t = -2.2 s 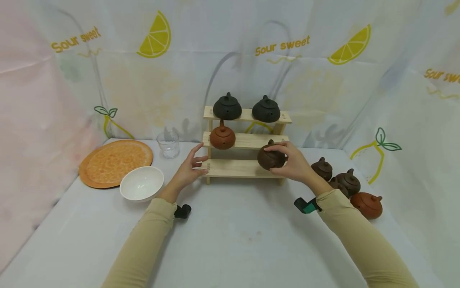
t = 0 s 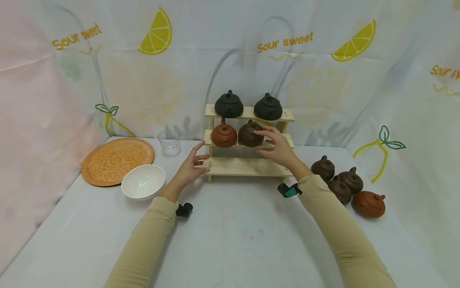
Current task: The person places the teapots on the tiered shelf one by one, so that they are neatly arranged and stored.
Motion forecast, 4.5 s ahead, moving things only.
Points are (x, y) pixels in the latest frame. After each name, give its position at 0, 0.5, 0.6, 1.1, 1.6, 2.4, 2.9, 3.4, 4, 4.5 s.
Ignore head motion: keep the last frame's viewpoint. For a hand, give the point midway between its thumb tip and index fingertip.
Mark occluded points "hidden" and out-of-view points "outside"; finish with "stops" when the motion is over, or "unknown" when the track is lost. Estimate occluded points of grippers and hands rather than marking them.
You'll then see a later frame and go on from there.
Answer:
right hand: (252, 142) (258, 153) (261, 156) (273, 166) (288, 172) (312, 182) (322, 185) (332, 188) (330, 195) (322, 198)

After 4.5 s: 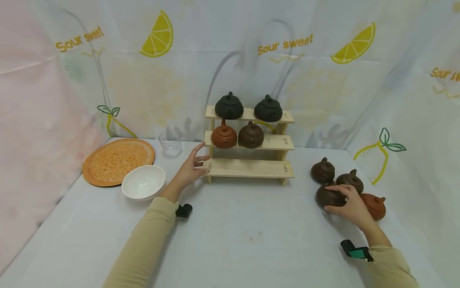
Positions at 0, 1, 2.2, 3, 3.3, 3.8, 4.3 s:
brown clay teapot: (331, 197) (313, 179) (289, 152) (279, 141) (276, 138) stops
right hand: (322, 199) (307, 180) (283, 152) (272, 141) (272, 139) (271, 139) (274, 141)

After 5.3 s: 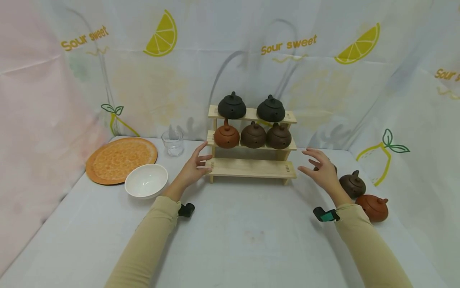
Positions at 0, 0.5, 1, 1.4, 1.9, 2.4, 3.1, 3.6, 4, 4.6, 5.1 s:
brown clay teapot: (327, 169) (327, 169) (327, 169) (324, 172) (323, 173) (323, 174) (318, 173) (307, 172) (291, 172) (273, 172) (256, 173)
right hand: (298, 160) (310, 164) (320, 169) (321, 173) (321, 175) (318, 172) (312, 173) (302, 171) (286, 173) (267, 174) (249, 176)

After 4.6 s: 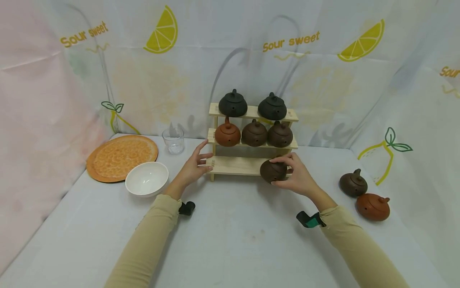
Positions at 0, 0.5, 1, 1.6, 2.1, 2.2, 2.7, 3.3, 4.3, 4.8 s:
brown clay teapot: (274, 171) (257, 172) (241, 168) (232, 164) (231, 164) stops
right hand: (268, 173) (250, 175) (235, 171) (225, 167) (225, 166) (225, 166) (224, 166) (232, 170) (270, 181) (294, 183)

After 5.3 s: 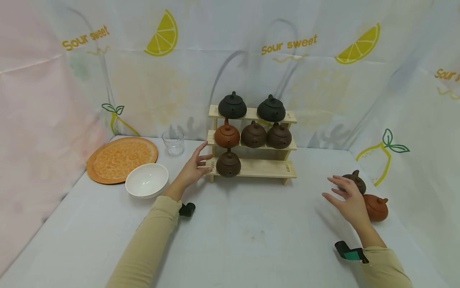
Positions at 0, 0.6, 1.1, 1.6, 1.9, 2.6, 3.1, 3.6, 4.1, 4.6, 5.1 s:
red-orange clay teapot: (374, 208) (374, 208) (374, 208) (371, 208) (371, 207) (355, 209) (332, 203) (301, 194) (293, 184) (275, 177) (261, 169)
right hand: (323, 187) (349, 191) (370, 195) (368, 200) (364, 200) (349, 203) (324, 201) (293, 194) (284, 184) (267, 178) (254, 171)

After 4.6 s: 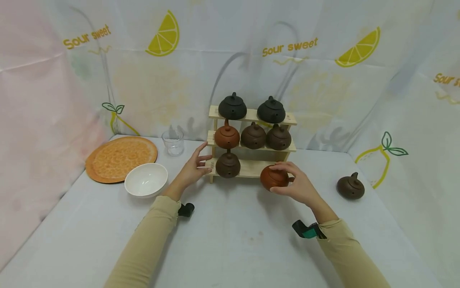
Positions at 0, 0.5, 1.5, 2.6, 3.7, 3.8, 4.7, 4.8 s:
red-orange clay teapot: (275, 178) (261, 170) (254, 166) stops
right hand: (266, 179) (254, 172) (251, 165) (273, 170) (309, 179) (313, 179) (348, 183) (352, 182)

